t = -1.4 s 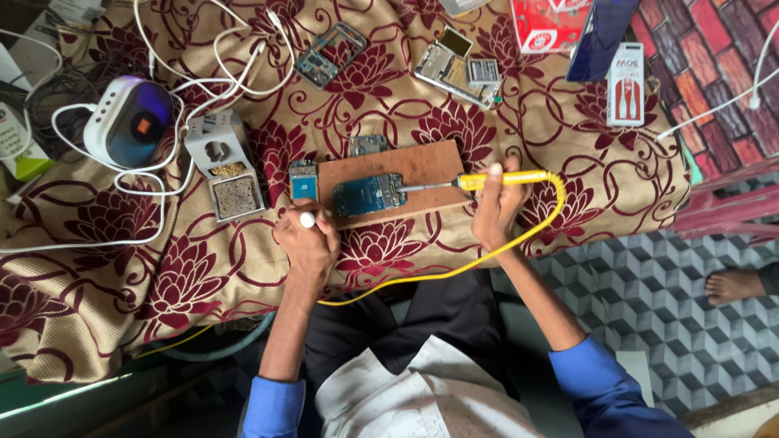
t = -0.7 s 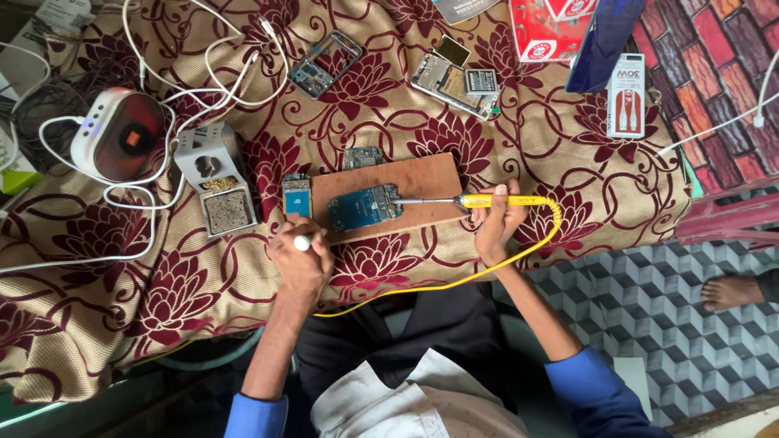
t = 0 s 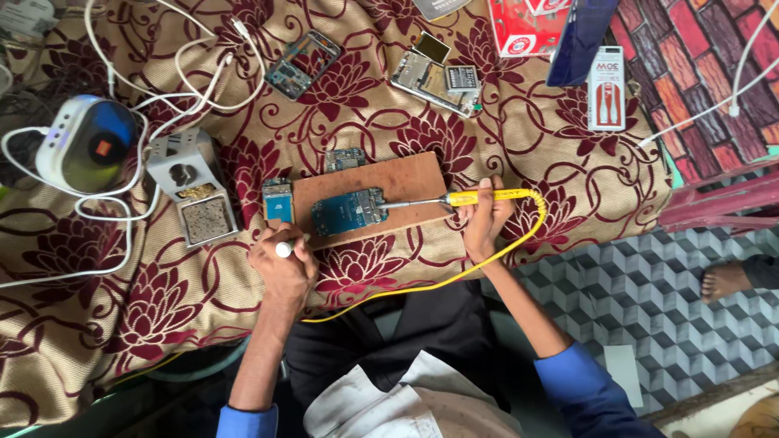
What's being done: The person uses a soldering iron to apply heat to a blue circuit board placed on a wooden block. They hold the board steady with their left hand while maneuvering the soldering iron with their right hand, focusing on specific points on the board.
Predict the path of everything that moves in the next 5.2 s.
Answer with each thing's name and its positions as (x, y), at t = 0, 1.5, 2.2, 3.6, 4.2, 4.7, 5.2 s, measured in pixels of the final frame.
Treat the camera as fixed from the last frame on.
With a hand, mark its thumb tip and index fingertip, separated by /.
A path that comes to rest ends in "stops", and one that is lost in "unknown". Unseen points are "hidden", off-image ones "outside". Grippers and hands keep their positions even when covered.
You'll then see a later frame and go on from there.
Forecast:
green screwdriver with white cap: (285, 249) (285, 249) (282, 252) (290, 253) (301, 255) (301, 261) (289, 260)
left hand: (303, 238)/(301, 245) (306, 239)/(300, 242) (299, 237)/(297, 240) (303, 237)/(295, 243) (311, 237)/(297, 228) (311, 241)/(305, 232) (301, 238)/(291, 235)

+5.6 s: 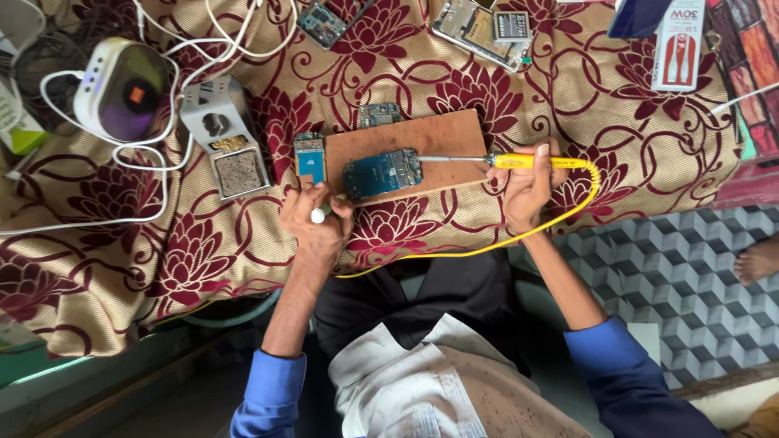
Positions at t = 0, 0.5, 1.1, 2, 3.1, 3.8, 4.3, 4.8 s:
yellow soldering iron: (505, 161) (501, 160) (499, 169) (441, 214) (427, 180) (475, 130) (447, 128) (448, 122)
green screwdriver with white cap: (319, 214) (322, 214) (323, 211) (332, 206) (334, 207) (342, 205) stops
large blue circuit board: (382, 173) (382, 173) (380, 172) (367, 170) stops
left hand: (331, 191)/(321, 191) (331, 189)/(324, 188) (333, 188)/(328, 188) (344, 184)/(332, 190) (344, 186)/(336, 191) (356, 191)/(346, 197) (354, 188)/(345, 194) (353, 183)/(343, 196)
right hand: (545, 151)/(524, 156) (538, 149)/(520, 152) (532, 166)/(528, 161) (451, 215)/(456, 230) (437, 180)/(444, 187) (504, 109)/(508, 128) (472, 102)/(479, 132) (471, 90)/(481, 117)

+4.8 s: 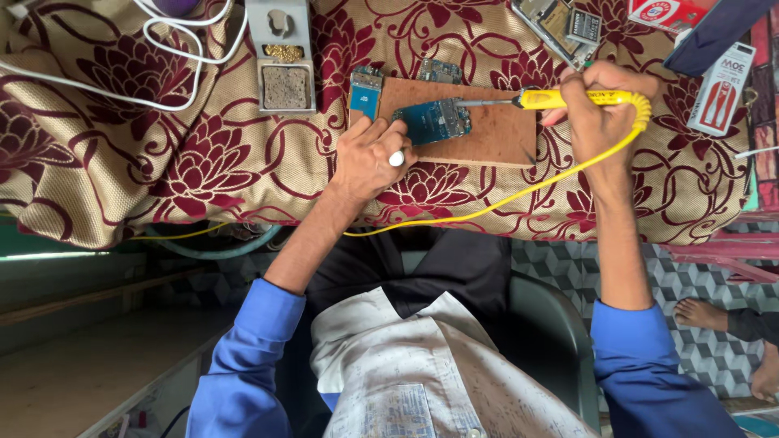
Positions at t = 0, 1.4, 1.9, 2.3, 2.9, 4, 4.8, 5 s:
yellow soldering iron: (533, 99) (546, 159) (555, 167) (575, 153) (551, 158) (562, 165) stops
green screwdriver with white cap: (397, 158) (380, 149) (377, 156) (376, 153) (373, 148) (381, 156) stops
left hand: (409, 138)/(398, 148) (399, 134)/(391, 145) (395, 131)/(386, 141) (394, 139)/(389, 149) stops
right hand: (569, 72)/(570, 102) (571, 156)/(566, 168) (558, 184)/(565, 161) (604, 162)/(585, 152) (581, 159)/(559, 153) (593, 166)/(573, 162) stops

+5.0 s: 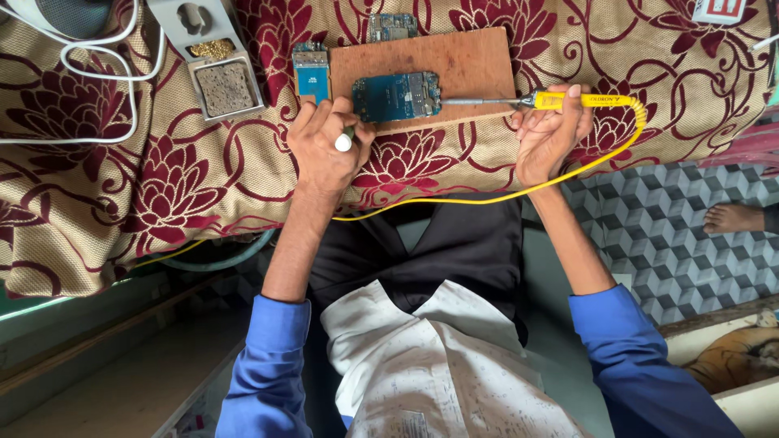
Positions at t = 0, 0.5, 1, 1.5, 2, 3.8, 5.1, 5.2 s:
yellow soldering iron: (547, 100) (546, 100) (543, 101) (544, 104) (536, 94) hidden (504, 139) (496, 140)
large blue circuit board: (397, 96) (397, 98) (396, 97) (393, 101) (387, 102) (384, 108) (387, 99) (387, 102)
right hand: (582, 92)/(559, 93) (581, 92)/(560, 92) (577, 92)/(556, 96) (573, 91)/(558, 100) (566, 75)/(555, 88) unknown

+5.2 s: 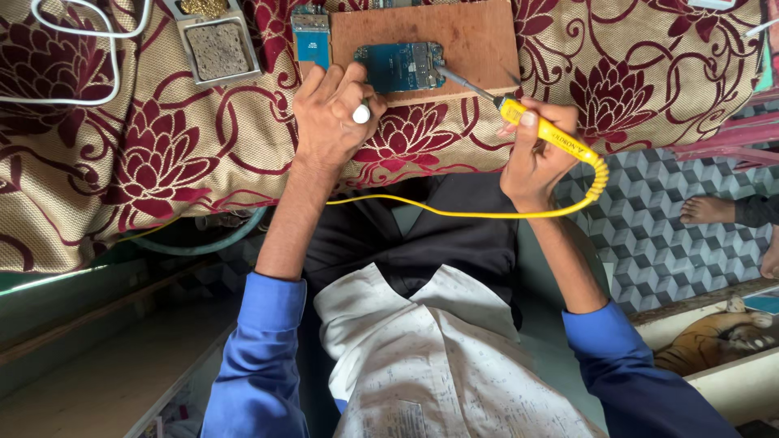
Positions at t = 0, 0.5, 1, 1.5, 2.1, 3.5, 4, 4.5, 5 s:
yellow soldering iron: (514, 112) (513, 86) (512, 87) (522, 76) (519, 82) (529, 61) (521, 8) (525, 15) (539, 41)
right hand: (529, 113)/(528, 105) (528, 81)/(526, 87) (531, 78)/(527, 91) (539, 71)/(539, 85) (539, 76)/(538, 86) (549, 47)/(549, 57) outside/(541, 10) outside/(546, 20) (555, 16)/(551, 40)

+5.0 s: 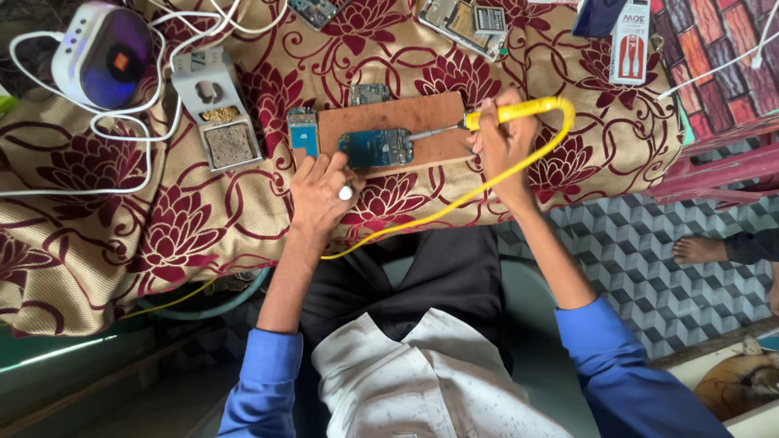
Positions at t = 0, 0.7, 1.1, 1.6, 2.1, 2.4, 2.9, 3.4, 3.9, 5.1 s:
yellow soldering iron: (476, 120) (490, 139) (485, 146) (500, 146) (505, 143) (500, 142) (491, 143) (485, 134) stops
right hand: (483, 103)/(485, 119) (503, 128)/(493, 142) (501, 133)/(492, 145) (532, 133)/(504, 141) (540, 135)/(509, 140) (531, 136)/(501, 136) (519, 138)/(495, 133) (509, 133)/(485, 129) (508, 130)/(488, 126) (512, 113)/(488, 126)

